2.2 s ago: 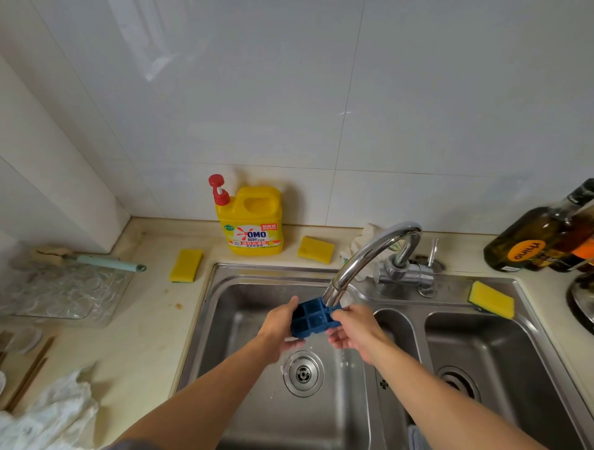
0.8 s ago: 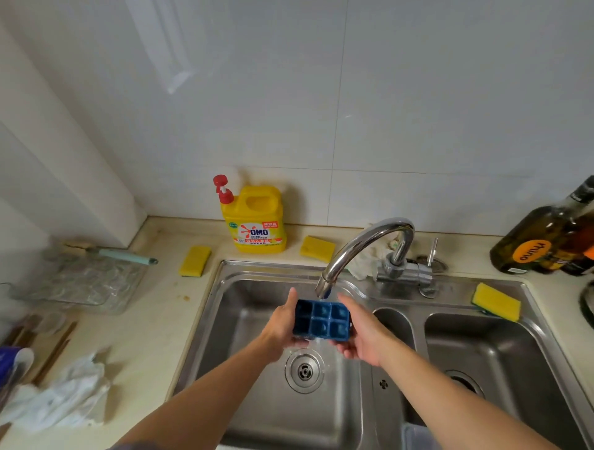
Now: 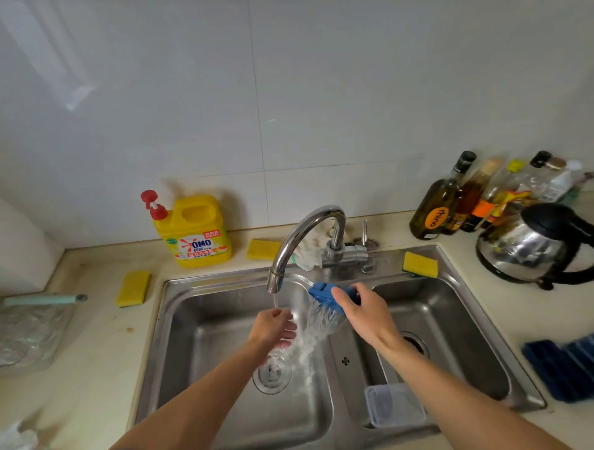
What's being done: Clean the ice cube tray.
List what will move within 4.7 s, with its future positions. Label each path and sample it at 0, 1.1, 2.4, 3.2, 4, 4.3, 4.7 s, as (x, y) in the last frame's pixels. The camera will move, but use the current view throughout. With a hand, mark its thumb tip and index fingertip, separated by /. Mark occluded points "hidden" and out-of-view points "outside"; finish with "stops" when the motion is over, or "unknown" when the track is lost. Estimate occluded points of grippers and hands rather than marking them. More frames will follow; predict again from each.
blue six-cell ice cube tray: (332, 296) (519, 269) (497, 326) (557, 367) (551, 362) stops
blue six-cell ice cube tray: (586, 357) (586, 357) (586, 357) (545, 339) (432, 304) (345, 307) (313, 322)
clear plastic tray lid: (587, 353) (587, 353) (587, 353) (556, 335) (452, 301) (363, 304) (331, 319)
left hand: (287, 314)/(293, 322) (396, 336)/(398, 352) (460, 309)/(468, 308) (532, 338)/(532, 342) (479, 294)/(497, 303) (367, 296)/(391, 296) (316, 306)/(336, 308)
right hand: (334, 288)/(341, 298) (526, 283)/(529, 259) (533, 307)/(512, 334) outside (511, 324)/(496, 284) (399, 334)/(385, 292) (366, 349)/(344, 305)

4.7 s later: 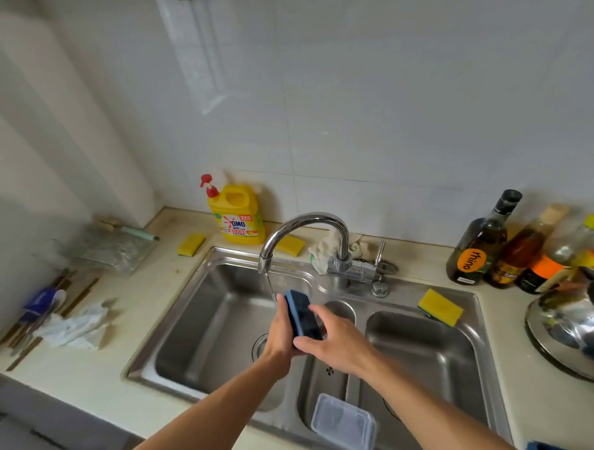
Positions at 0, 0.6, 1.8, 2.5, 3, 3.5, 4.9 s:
blue six-cell ice cube tray: (301, 317) (282, 305) (263, 289) (277, 286) (276, 293) (265, 291) (272, 287)
clear plastic tray lid: (304, 315) (289, 306) (317, 289) (351, 387) (350, 428) stops
left hand: (282, 293)/(307, 305) (274, 282)/(291, 304) (266, 267)/(268, 291) (268, 278)/(276, 283) (267, 279)/(276, 285) (257, 263)/(275, 281) (260, 283)/(265, 281)
right hand: (295, 338)/(307, 302) (270, 312)/(284, 293) (294, 291)/(315, 279) (351, 409)/(353, 368) (370, 446)/(352, 388) (294, 327)/(311, 301) (279, 303)/(280, 294)

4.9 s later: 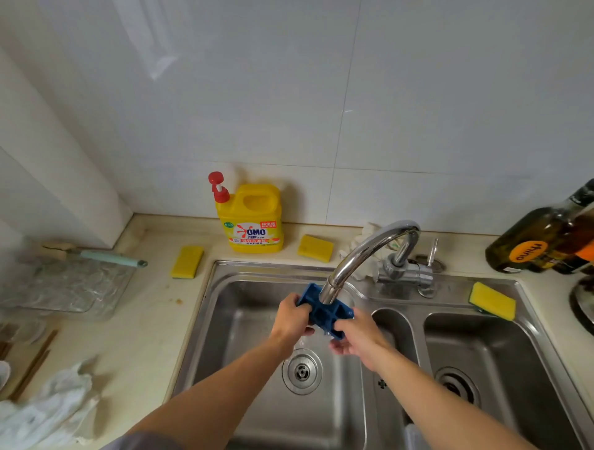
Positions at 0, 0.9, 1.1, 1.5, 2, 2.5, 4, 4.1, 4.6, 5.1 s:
blue six-cell ice cube tray: (325, 311) (316, 307) (322, 308) (319, 307) (329, 316) (328, 314) (322, 307) (323, 303) (311, 306) (325, 312)
left hand: (308, 308)/(311, 304) (307, 305)/(301, 287) (317, 302)/(309, 284) (309, 312)/(319, 303) (321, 313)/(325, 300) (309, 323)/(320, 314) (301, 303)/(310, 284) (304, 297)/(306, 284) (305, 309)/(306, 293) (319, 308)/(319, 303)
right hand: (337, 329)/(333, 317) (330, 324)/(326, 320) (334, 324)/(324, 323) (327, 320)/(326, 318) (333, 315)/(326, 308) (331, 312)/(332, 305) (337, 311)/(332, 313) (338, 308)/(334, 310) (327, 308)/(331, 310) (332, 312)/(329, 312)

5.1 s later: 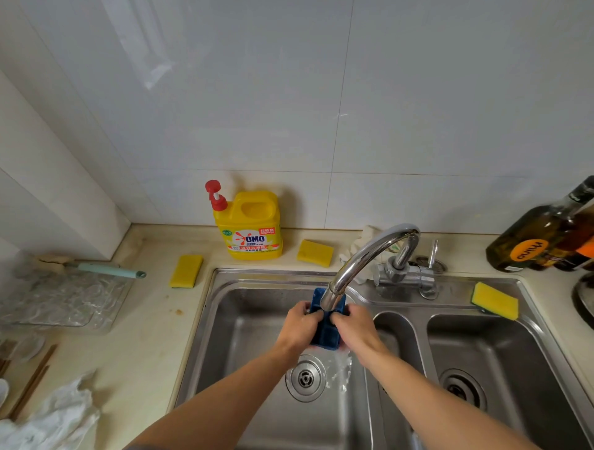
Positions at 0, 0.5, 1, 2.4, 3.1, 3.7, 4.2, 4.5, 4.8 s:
blue six-cell ice cube tray: (327, 318) (338, 313) (331, 312) (513, 298) outside (584, 417) (559, 396) (547, 352) (556, 377)
left hand: (321, 314)/(321, 309) (322, 316)/(331, 304) (311, 315)/(323, 300) (363, 359)/(371, 361) (441, 414)/(447, 425) (464, 396)/(469, 399) (466, 361)/(469, 362) (450, 355)/(453, 355) (477, 380)/(479, 369)
right hand: (333, 318)/(331, 318) (342, 315)/(340, 306) (353, 281)/(345, 306) (507, 312)/(532, 287) outside (587, 422)/(591, 397) (560, 391)/(562, 369) (548, 364)/(554, 356) (569, 370)/(565, 379)

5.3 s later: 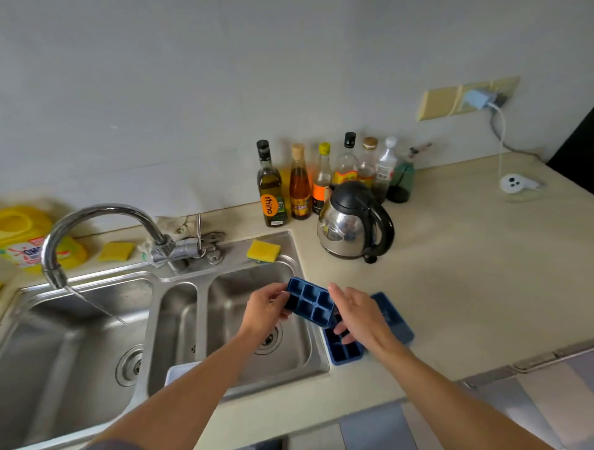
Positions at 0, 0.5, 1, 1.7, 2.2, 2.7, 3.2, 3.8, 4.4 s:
blue six-cell ice cube tray: (310, 302) (338, 331) (337, 333) (350, 329) stops
blue six-cell ice cube tray: (391, 319) (380, 319) (376, 319) (247, 275) (152, 295) (118, 315) (104, 316) (115, 315) (118, 302)
clear plastic tray lid: (393, 316) (382, 315) (379, 315) (243, 270) (140, 289) (104, 307) (73, 299) (81, 297) (152, 327)
left hand: (284, 295)/(294, 290) (326, 303)/(332, 306) (326, 313)/(330, 306) (217, 257)/(248, 267) (117, 283)/(156, 288) (89, 298)/(127, 307) (87, 288)/(105, 312) (95, 285)/(104, 308) (95, 276)/(111, 296)
right hand: (329, 283)/(330, 304) (386, 317)/(391, 309) (374, 340)/(386, 304) (226, 284)/(242, 262) (120, 308)/(138, 290) (74, 315)/(100, 313) (67, 299)/(90, 297) (80, 304)/(112, 294) (173, 349)/(182, 316)

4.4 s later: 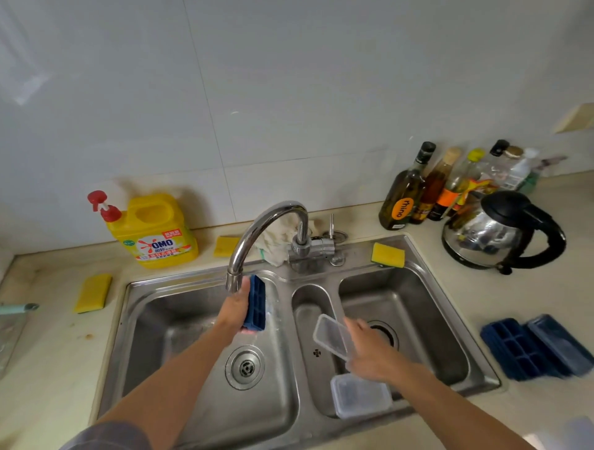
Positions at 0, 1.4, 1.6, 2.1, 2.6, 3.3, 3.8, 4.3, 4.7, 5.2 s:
blue six-cell ice cube tray: (253, 303) (248, 306) (249, 300) (241, 305) (244, 298) (245, 305) (233, 300) (230, 299) (241, 301) (240, 296)
clear plastic tray lid: (334, 337) (325, 392) (325, 392) hidden hidden hidden hidden hidden hidden hidden
left hand: (249, 277)/(256, 298) (228, 292)/(257, 294) (227, 289)/(246, 293) (226, 311)/(237, 302) (228, 308)/(238, 303) (228, 304)/(238, 306) (214, 283)/(219, 289) (209, 284)/(215, 286) (219, 296)/(235, 300) (222, 293)/(240, 303)
right hand: (349, 360)/(342, 323) (257, 314)/(255, 315) (264, 298)/(261, 300) (250, 299)/(252, 292) (257, 306)/(252, 295) (265, 307)/(257, 296) (248, 300)/(246, 301) (239, 291)/(239, 297) (246, 279)/(253, 291) (250, 274)/(256, 288)

